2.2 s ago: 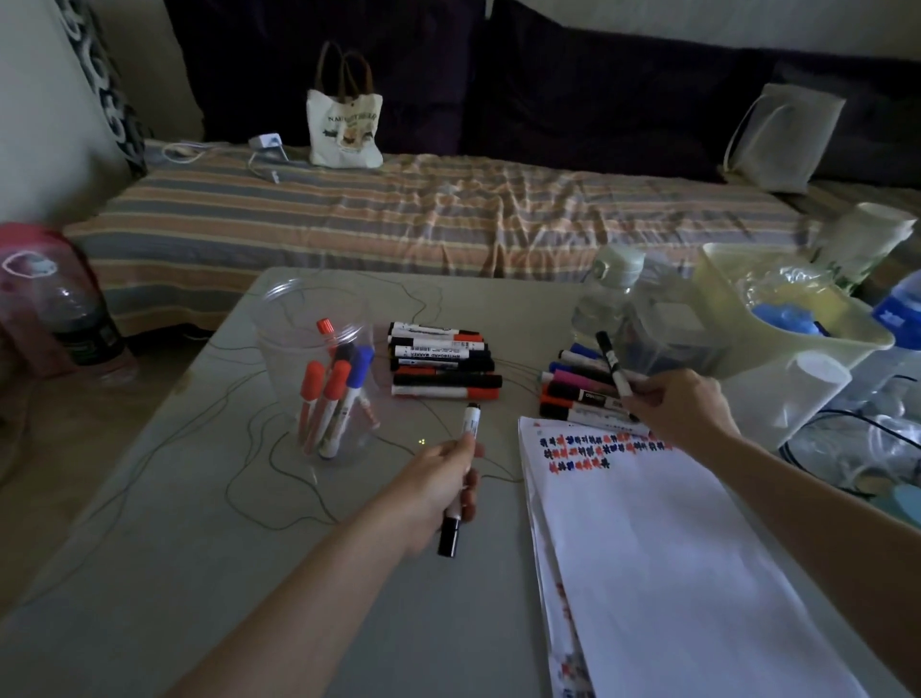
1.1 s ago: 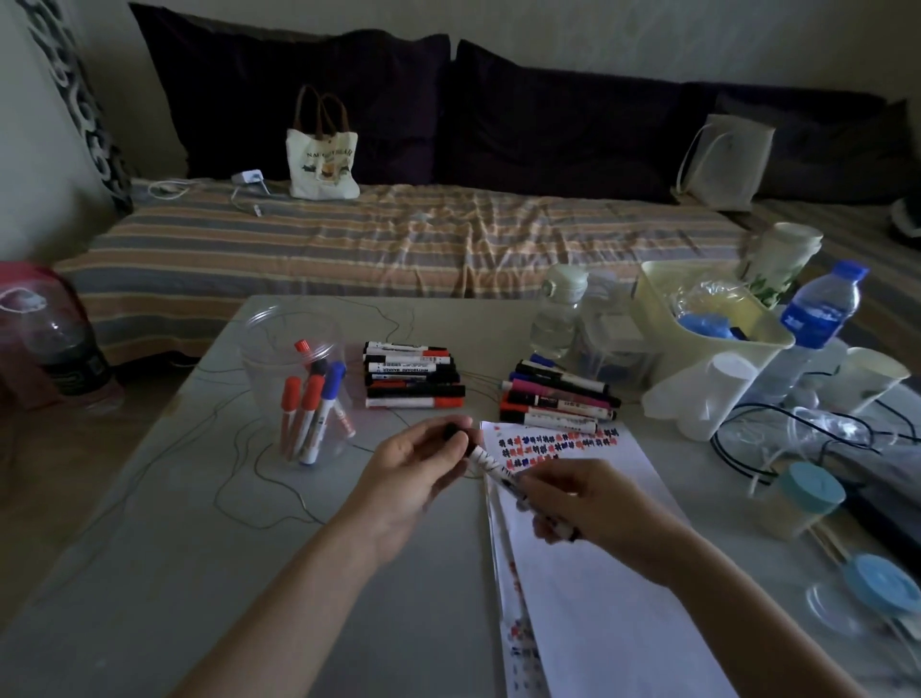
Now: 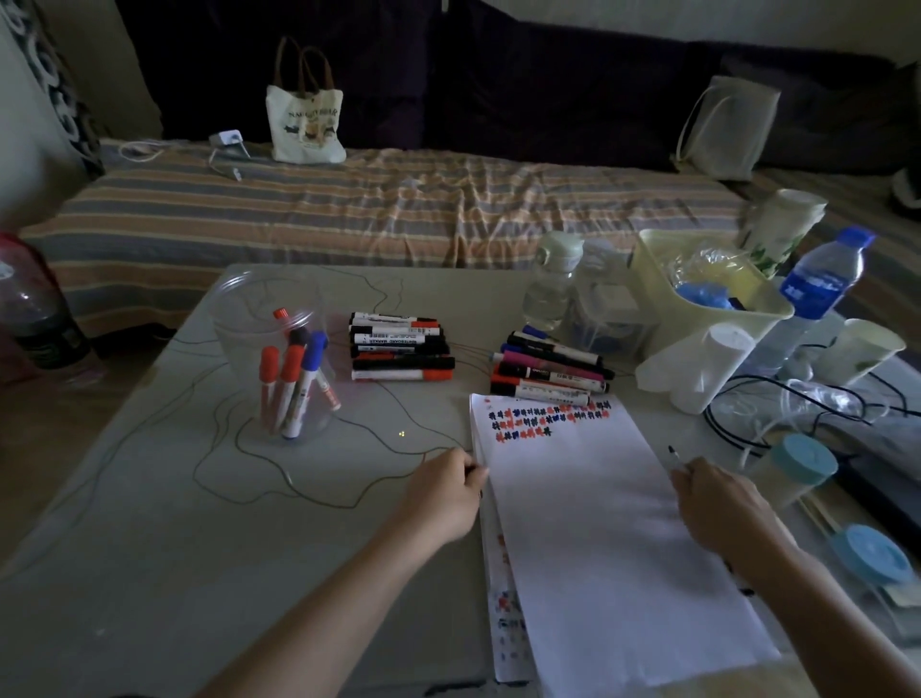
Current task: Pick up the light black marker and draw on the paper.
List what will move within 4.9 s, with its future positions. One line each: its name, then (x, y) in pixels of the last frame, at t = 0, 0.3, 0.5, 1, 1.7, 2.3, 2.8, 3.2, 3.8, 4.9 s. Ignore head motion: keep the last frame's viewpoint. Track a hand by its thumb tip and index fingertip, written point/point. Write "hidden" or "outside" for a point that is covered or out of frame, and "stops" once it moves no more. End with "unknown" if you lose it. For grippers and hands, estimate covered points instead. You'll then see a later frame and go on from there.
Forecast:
white whiteboard marker with black cap: (711, 521) (699, 521) (684, 513) (599, 457) (599, 389) (592, 400) (590, 400) (591, 400) (613, 393) (520, 422)
stack of white paper with scribbles: (602, 525) (592, 528) (583, 525) (564, 511) stops
left hand: (483, 459)/(476, 467) (480, 460)/(472, 471) (472, 460)/(471, 474) (485, 450)/(475, 441) (492, 477)/(480, 438) (490, 478)/(480, 440) (491, 478)/(479, 441) (492, 478)/(480, 441) (473, 445)/(474, 434) (430, 425)/(443, 418)
right hand: (675, 464)/(688, 487) (667, 468)/(678, 490) (655, 460)/(660, 482) (595, 448)/(567, 416) (557, 395)/(552, 414) (547, 413)/(552, 429) (545, 417)/(550, 427) (546, 415)/(552, 428) (556, 398)/(560, 408) (470, 408)/(461, 428)

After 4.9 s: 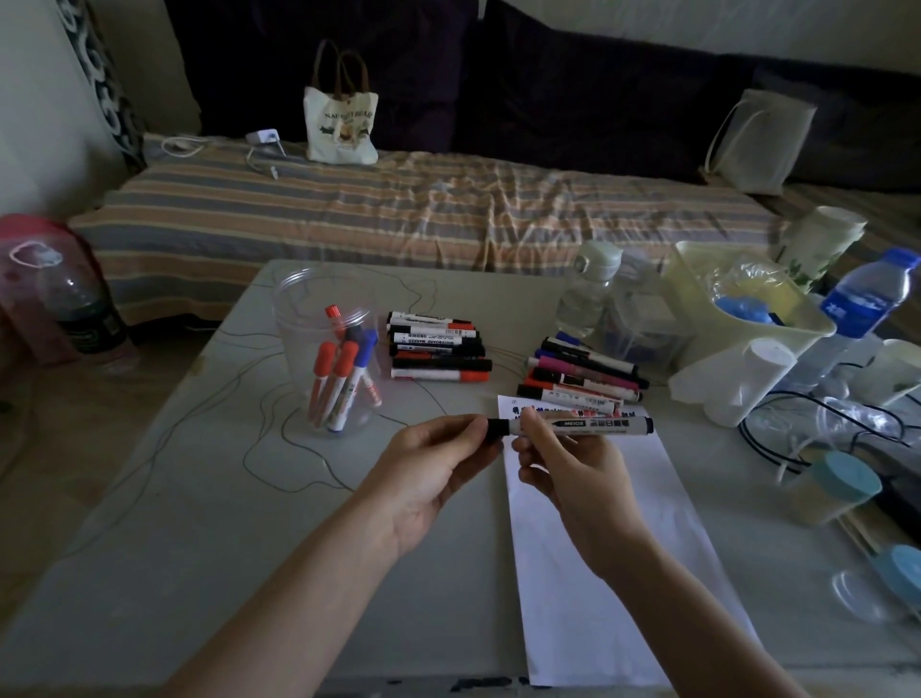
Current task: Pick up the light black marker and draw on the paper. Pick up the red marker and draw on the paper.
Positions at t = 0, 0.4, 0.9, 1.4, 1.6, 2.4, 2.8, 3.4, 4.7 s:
white whiteboard marker with black cap: (573, 426) (583, 435) (595, 450) (477, 386) (430, 353) (304, 312) hidden hidden hidden
white marker with red cap: (440, 374) (440, 374) (440, 374) (440, 374) (440, 374) (440, 374) (440, 374) (427, 391) (561, 441)
left hand: (483, 424)/(494, 418) (495, 428)/(500, 417) (514, 442)/(517, 428) (424, 357)/(418, 327) (385, 322)/(370, 296) (320, 285)/(313, 272) (428, 445)/(441, 414) (446, 451)/(436, 424) (522, 407)/(523, 406)
right hand: (524, 410)/(514, 429) (529, 422)/(526, 435) (545, 433)/(531, 440) (530, 422)/(519, 425) (482, 400)/(475, 402) (441, 427)/(444, 408) (487, 436)/(480, 408) (442, 392)/(443, 364) (576, 446)/(559, 452)

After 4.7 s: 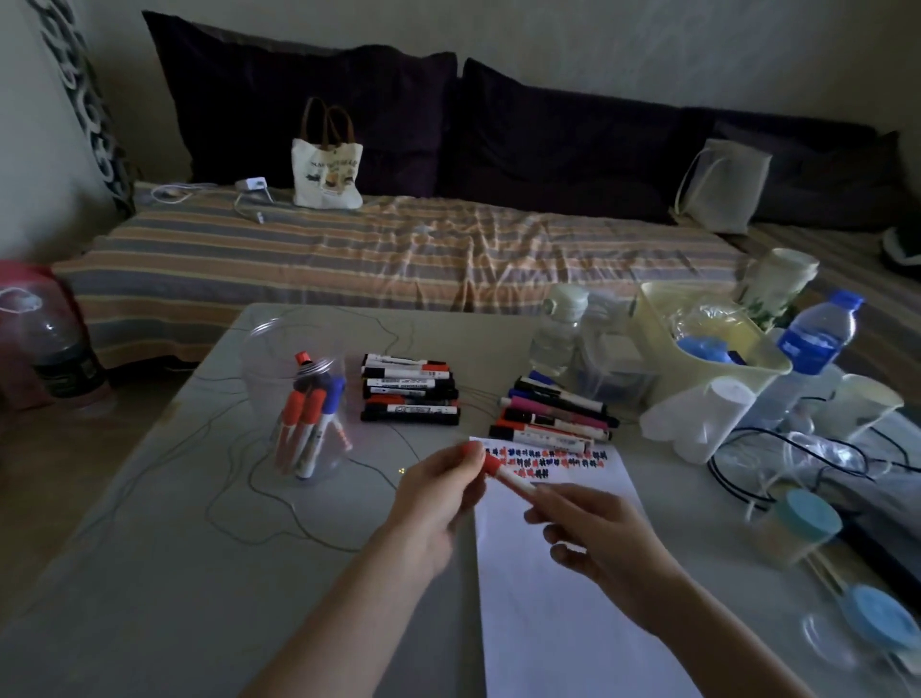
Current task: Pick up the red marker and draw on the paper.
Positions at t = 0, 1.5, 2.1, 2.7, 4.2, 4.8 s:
white marker with red cap: (521, 486) (570, 509) (606, 450) (606, 450) (598, 452) (615, 434)
left hand: (486, 451)/(488, 449) (474, 506)/(480, 497) (498, 526)/(487, 472) (493, 526)/(488, 477) (491, 525)/(488, 481) (476, 489)/(476, 479)
right hand: (536, 490)/(522, 496) (556, 503)/(543, 482) (588, 468)/(582, 478) (573, 448)/(571, 471) (568, 456)/(569, 474) (576, 425)/(573, 436)

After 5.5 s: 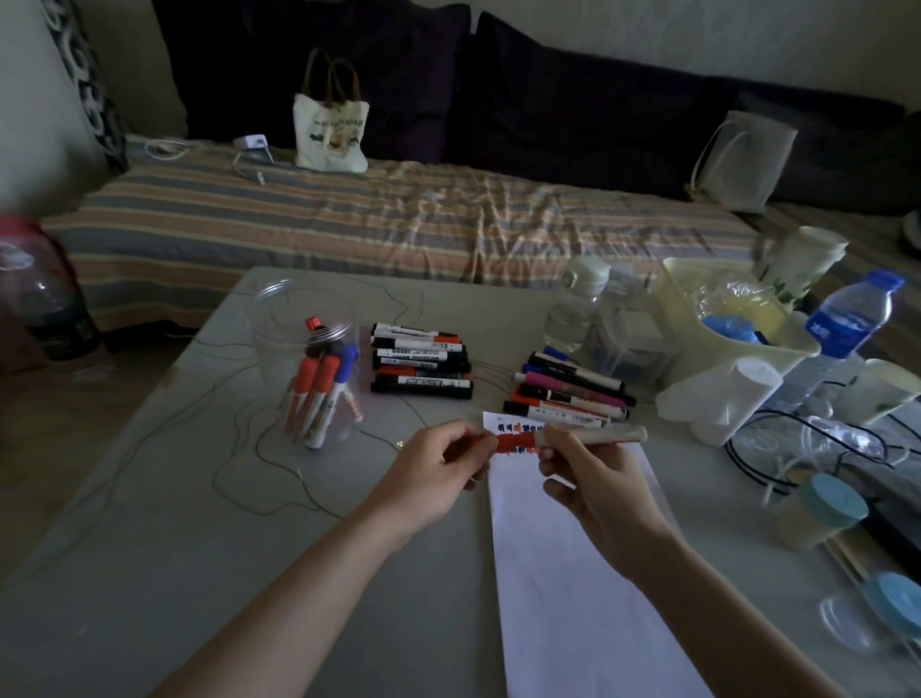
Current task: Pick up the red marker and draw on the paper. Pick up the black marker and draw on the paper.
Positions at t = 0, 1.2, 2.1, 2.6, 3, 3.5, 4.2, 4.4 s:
white marker with red cap: (576, 438) (467, 379) (298, 335) (321, 330) stops
all-black marker: (422, 390) (422, 390) (422, 390) (422, 390) (422, 390) (438, 369) (569, 489) (563, 472)
left hand: (490, 437)/(500, 445) (422, 338)/(413, 319) (298, 300)/(284, 280) (394, 474)/(393, 445) (396, 470)/(393, 441) (417, 457)/(411, 438) (518, 428)/(530, 430) (530, 431)/(542, 437)
right hand: (542, 428)/(535, 436) (497, 399)/(479, 408) (448, 388)/(436, 396) (450, 408)/(440, 372) (420, 408)/(419, 369) (436, 387)/(445, 384) (569, 480)/(553, 487) (573, 467)/(561, 492)

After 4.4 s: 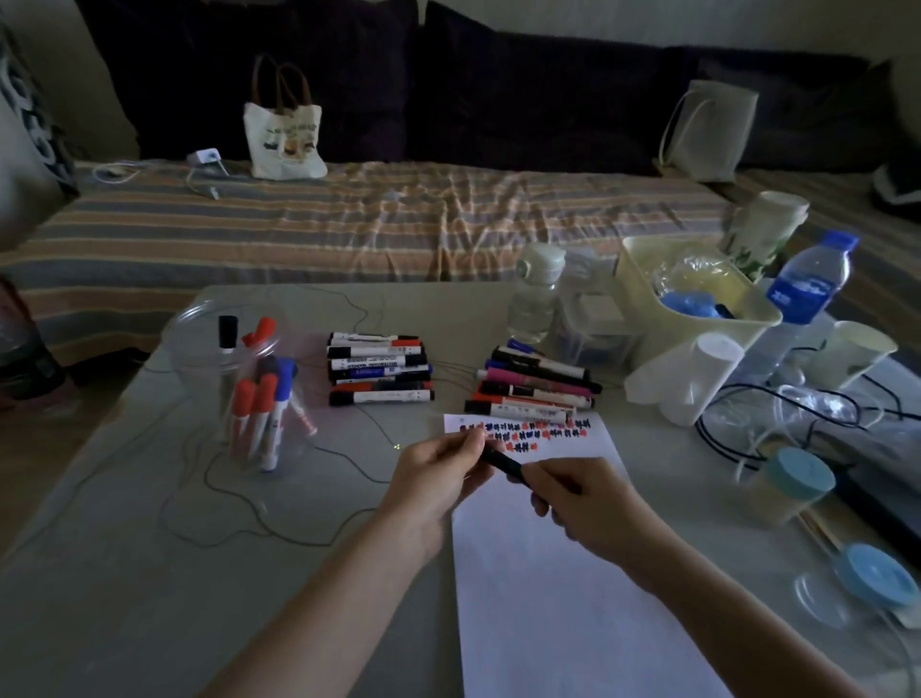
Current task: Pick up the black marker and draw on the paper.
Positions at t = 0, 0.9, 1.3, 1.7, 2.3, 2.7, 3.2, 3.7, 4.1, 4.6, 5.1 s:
all-black marker: (518, 472) (624, 381) (598, 400) (594, 419) (592, 420) (593, 420) (593, 416) (603, 386) (521, 431) (483, 428) (481, 436)
left hand: (482, 433)/(495, 437) (470, 483)/(464, 450) (475, 487)/(465, 450) (475, 489)/(466, 452) (474, 491)/(464, 452) (475, 491)/(464, 451) (474, 486)/(465, 454) (453, 454)/(449, 450) (388, 448)/(384, 441) (379, 437)/(374, 436) (390, 438)/(379, 439)
right hand: (527, 466)/(516, 494) (605, 418)/(594, 395) (566, 399)/(556, 419) (553, 426)/(558, 426) (555, 428)/(558, 431) (554, 428)/(557, 429) (555, 429)/(557, 431) (560, 384)/(553, 398) (479, 424)/(469, 437) (435, 424)/(430, 436) (423, 436)/(420, 445)

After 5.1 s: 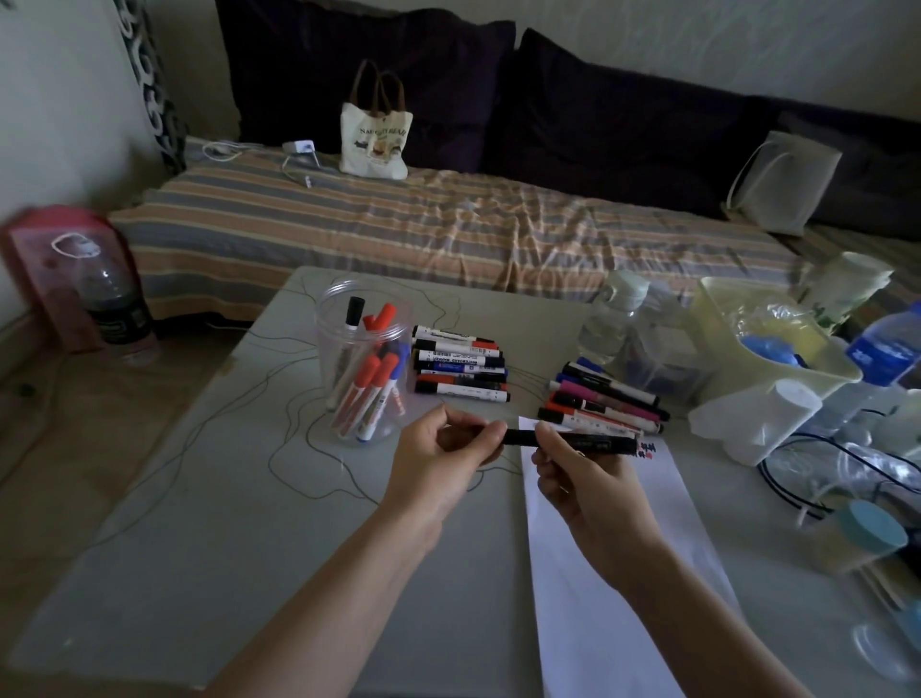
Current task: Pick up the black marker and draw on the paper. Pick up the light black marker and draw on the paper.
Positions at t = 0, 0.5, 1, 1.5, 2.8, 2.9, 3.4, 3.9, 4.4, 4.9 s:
all-black marker: (567, 440) (578, 446) (490, 404) (305, 274) (369, 344) stops
white marker with black cap: (463, 390) (463, 390) (463, 390) (463, 390) (454, 415) (456, 416) (564, 463) (610, 474) (660, 482) (727, 456)
left hand: (501, 427)/(488, 426) (522, 430)/(504, 426) (448, 367)/(435, 352) (277, 252)/(232, 213) (457, 475)/(444, 435) (458, 475)/(443, 437) (538, 427)/(532, 415) (583, 441)/(591, 433) (541, 449)/(545, 446) (550, 481)/(542, 448)
right hand: (536, 429)/(527, 437) (550, 431)/(547, 438) (532, 428)/(514, 431) (462, 383)/(454, 386) (460, 420)/(470, 400) (463, 417)/(471, 408) (574, 474)/(560, 471) (619, 475)/(614, 504) (662, 493)/(640, 475) (677, 443)/(665, 450)

